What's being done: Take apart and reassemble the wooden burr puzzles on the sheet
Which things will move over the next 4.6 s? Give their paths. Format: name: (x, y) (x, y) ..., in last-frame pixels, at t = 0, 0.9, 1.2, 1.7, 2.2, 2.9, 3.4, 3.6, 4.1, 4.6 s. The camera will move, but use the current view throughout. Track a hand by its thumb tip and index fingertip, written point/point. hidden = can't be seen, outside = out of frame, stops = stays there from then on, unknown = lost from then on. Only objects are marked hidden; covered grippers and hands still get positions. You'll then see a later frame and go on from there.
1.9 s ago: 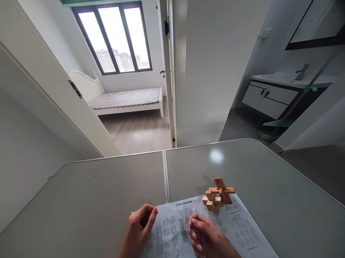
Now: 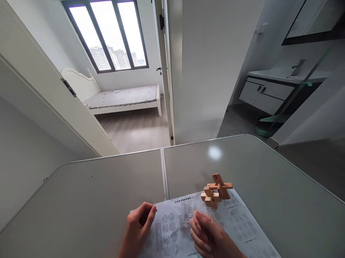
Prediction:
dark slotted wooden puzzle piece 1: (221, 186) (221, 186) (221, 184) (225, 184) (226, 202) (186, 236) (183, 220) (183, 219) (184, 219) (183, 223)
dark slotted wooden puzzle piece 2: (224, 186) (224, 186) (224, 185) (225, 183) (226, 202) (186, 236) (182, 219) (183, 219) (183, 218) (182, 221)
dark slotted wooden puzzle piece 3: (219, 186) (219, 186) (219, 185) (225, 184) (226, 203) (183, 235) (180, 220) (180, 220) (180, 219) (179, 223)
left hand: (156, 207)/(154, 220) (157, 208)/(156, 220) (157, 208)/(155, 220) (156, 208)/(154, 220) (156, 208)/(155, 220) (174, 223)/(177, 226) (171, 221)/(172, 221) stops
right hand: (198, 214)/(201, 232) (236, 185)/(228, 179) (233, 185)/(227, 182) (238, 185)/(241, 194) (244, 200)/(245, 220) (203, 257)/(206, 252) (191, 216)/(186, 216) (191, 215)/(185, 216) (189, 213)/(185, 216) (189, 216)/(185, 217)

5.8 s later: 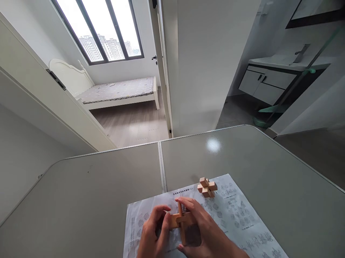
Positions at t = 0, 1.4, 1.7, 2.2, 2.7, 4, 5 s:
dark slotted wooden puzzle piece 1: (182, 222) (183, 228) (174, 219) stops
dark slotted wooden puzzle piece 2: (177, 220) (165, 212) (174, 220) (176, 224) (176, 225) (169, 223) (178, 233)
dark slotted wooden puzzle piece 3: (175, 221) (166, 212) (174, 220) (176, 224) (176, 225) (181, 228) (168, 222)
left hand: (170, 214)/(171, 214) (153, 207)/(155, 208) (160, 211)/(164, 214) (162, 212)/(167, 217) (162, 214)/(174, 222) (168, 221)/(180, 222) (166, 218)/(172, 229)
right hand: (184, 250)/(176, 202) (178, 247)/(175, 215) (181, 227)/(177, 220) (184, 223)/(178, 226) (184, 226)/(178, 227) (181, 233)/(181, 233) (183, 239)/(175, 223)

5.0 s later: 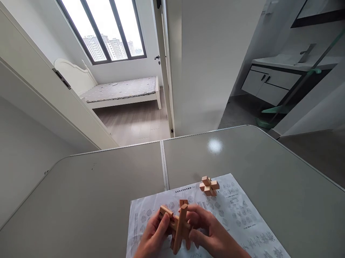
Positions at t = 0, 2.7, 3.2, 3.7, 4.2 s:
dark slotted wooden puzzle piece 1: (184, 204) (184, 204) (184, 204) (184, 204) (173, 219)
dark slotted wooden puzzle piece 2: (180, 229) (191, 218) (196, 218) (192, 221) (191, 221)
dark slotted wooden puzzle piece 3: (171, 218) (160, 216) (166, 227) (170, 226) (171, 225)
left hand: (169, 214)/(175, 225) (151, 206)/(156, 220) (167, 211)/(166, 223) (166, 213)/(165, 215) (168, 214)/(166, 210)
right hand: (186, 234)/(177, 219) (191, 217)/(184, 210) (191, 210)/(189, 202) (190, 211)/(187, 201) (190, 212)/(186, 201)

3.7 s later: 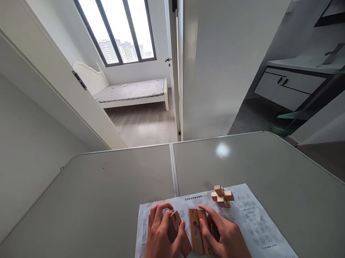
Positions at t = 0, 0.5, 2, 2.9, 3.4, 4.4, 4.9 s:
dark slotted wooden puzzle piece 1: (196, 231) (195, 233) (195, 237) (191, 239) (185, 239) (159, 220) (149, 217)
dark slotted wooden puzzle piece 2: (205, 231) (204, 231) (202, 234) (199, 235) (191, 227) (160, 207) (155, 205)
dark slotted wooden puzzle piece 3: (181, 234) (182, 234) (186, 243) (169, 230) (161, 223) (136, 227) (145, 231)
left hand: (177, 220)/(176, 221) (178, 221)/(177, 216) (201, 256)/(196, 224) (197, 252)/(200, 228) (186, 239)/(192, 216) (164, 209)/(159, 199) (170, 214)/(168, 203)
right hand: (203, 221)/(198, 209) (203, 221)/(198, 209) (203, 223)/(195, 211) (204, 227)/(192, 219) (204, 230)/(191, 217) (208, 219)/(208, 202) (212, 208)/(215, 197)

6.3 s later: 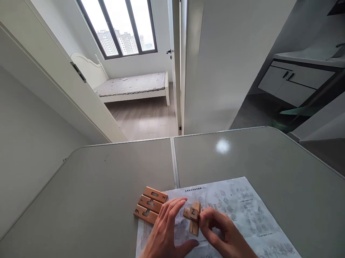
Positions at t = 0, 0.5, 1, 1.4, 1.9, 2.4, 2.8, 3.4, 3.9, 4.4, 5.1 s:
light notched wooden puzzle piece 2: (193, 214) (189, 220) (189, 223) (190, 224) (189, 225) (187, 223) (185, 223) (187, 224) (196, 236) (203, 233) (194, 226)
light notched wooden puzzle piece 1: (194, 223) (192, 231) (192, 231) (192, 230) (191, 232) (188, 234) (185, 234) (187, 235) (186, 231) (176, 221) (184, 222)
light notched wooden puzzle piece 3: (191, 216) (193, 223) (192, 225) (192, 225) (189, 228) (189, 227) (190, 229) (189, 229) (183, 225) (179, 219) (183, 216)
left hand: (190, 236)/(186, 202) (193, 248)/(191, 211) (194, 248)/(191, 210) (196, 250)/(192, 210) (197, 254)/(191, 215) (194, 249)/(189, 221) (190, 242)/(190, 231) (196, 248)/(194, 227) (194, 244)/(191, 224) (175, 224)/(183, 218) (189, 235)/(184, 208)
right hand: (200, 224)/(202, 232) (205, 229)/(197, 224) (196, 231)/(197, 232) (197, 225)/(198, 229) (198, 231)/(199, 232) (199, 233)/(195, 233) (199, 240)/(196, 233) (189, 255)/(189, 215) (193, 241)/(191, 219) (198, 239)/(199, 214) (188, 235)/(190, 205)

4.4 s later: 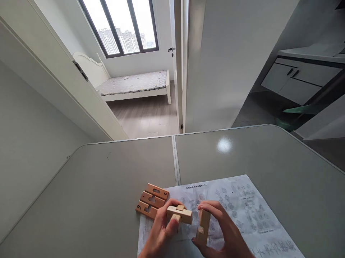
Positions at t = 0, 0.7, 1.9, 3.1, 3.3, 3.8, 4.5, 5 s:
light notched wooden puzzle piece 2: (203, 227) (194, 221) (196, 213) stops
light notched wooden puzzle piece 1: (177, 216) (185, 216) (194, 230) (199, 231) (195, 227) (189, 218) (192, 220) (188, 213)
light notched wooden puzzle piece 3: (180, 214) (184, 211) (193, 222) (202, 242) (205, 245) (207, 207) (202, 220) (203, 220)
left hand: (176, 219)/(184, 213) (190, 230)/(185, 204) (203, 256)/(193, 213) outside/(201, 227) (204, 252)/(199, 224) (195, 229)/(185, 202) (193, 239)/(191, 205) (187, 229)/(188, 198)
right hand: (199, 233)/(200, 210) (189, 230)/(191, 201) (204, 223)/(198, 225) (204, 220)/(214, 241) (205, 222)/(217, 249) (216, 200)/(209, 212) (203, 206)/(202, 212) (203, 205)/(198, 205)

